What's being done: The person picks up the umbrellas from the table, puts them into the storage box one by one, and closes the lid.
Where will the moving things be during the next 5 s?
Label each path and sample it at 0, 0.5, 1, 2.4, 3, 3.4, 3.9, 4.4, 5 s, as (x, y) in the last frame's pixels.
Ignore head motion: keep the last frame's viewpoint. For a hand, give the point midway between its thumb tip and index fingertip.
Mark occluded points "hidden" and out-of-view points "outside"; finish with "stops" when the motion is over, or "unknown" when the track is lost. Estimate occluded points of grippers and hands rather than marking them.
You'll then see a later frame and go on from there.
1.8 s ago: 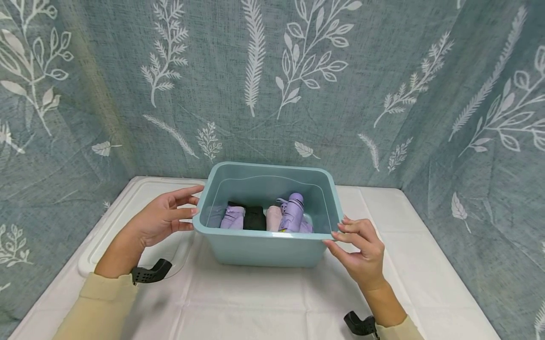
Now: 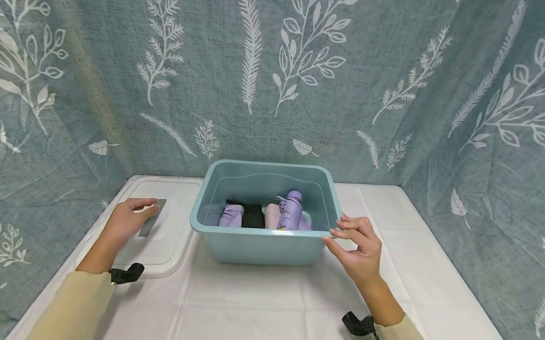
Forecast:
white box lid with gray handle: (152, 217) (152, 217) (152, 217) (152, 217) (152, 217) (152, 217) (150, 218) (148, 218) (146, 207)
left hand: (152, 201) (152, 207) (148, 209) (152, 213) (152, 213) (153, 213) (152, 214) (149, 213) (149, 202)

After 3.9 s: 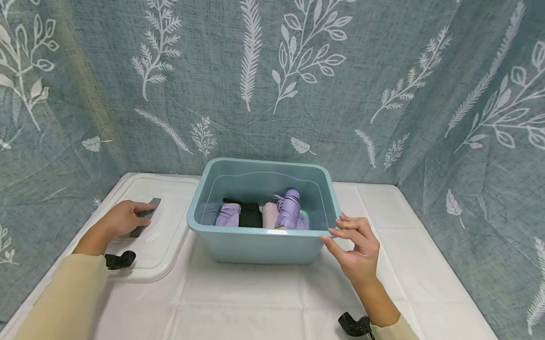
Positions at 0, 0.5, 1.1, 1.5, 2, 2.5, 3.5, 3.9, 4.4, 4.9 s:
white box lid with gray handle: (146, 217) (143, 217) (142, 206) (135, 196) (137, 182) (158, 174) (217, 172) (237, 174) (254, 177) (261, 180)
left hand: (147, 212) (143, 211) (144, 201) (137, 190) (139, 176) (156, 170) (214, 173) (233, 177) (249, 180) (256, 184)

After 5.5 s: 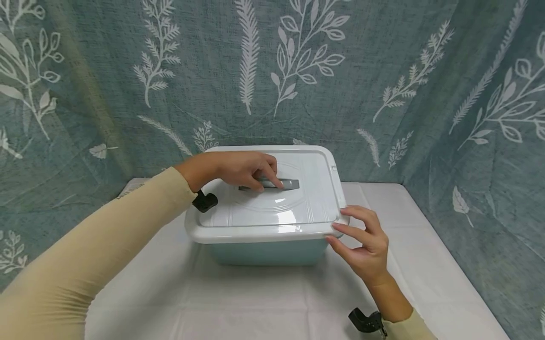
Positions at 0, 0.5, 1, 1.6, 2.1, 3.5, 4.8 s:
left hand: (263, 189) (263, 191) (263, 194) (261, 194) (254, 194) (220, 191) (203, 184)

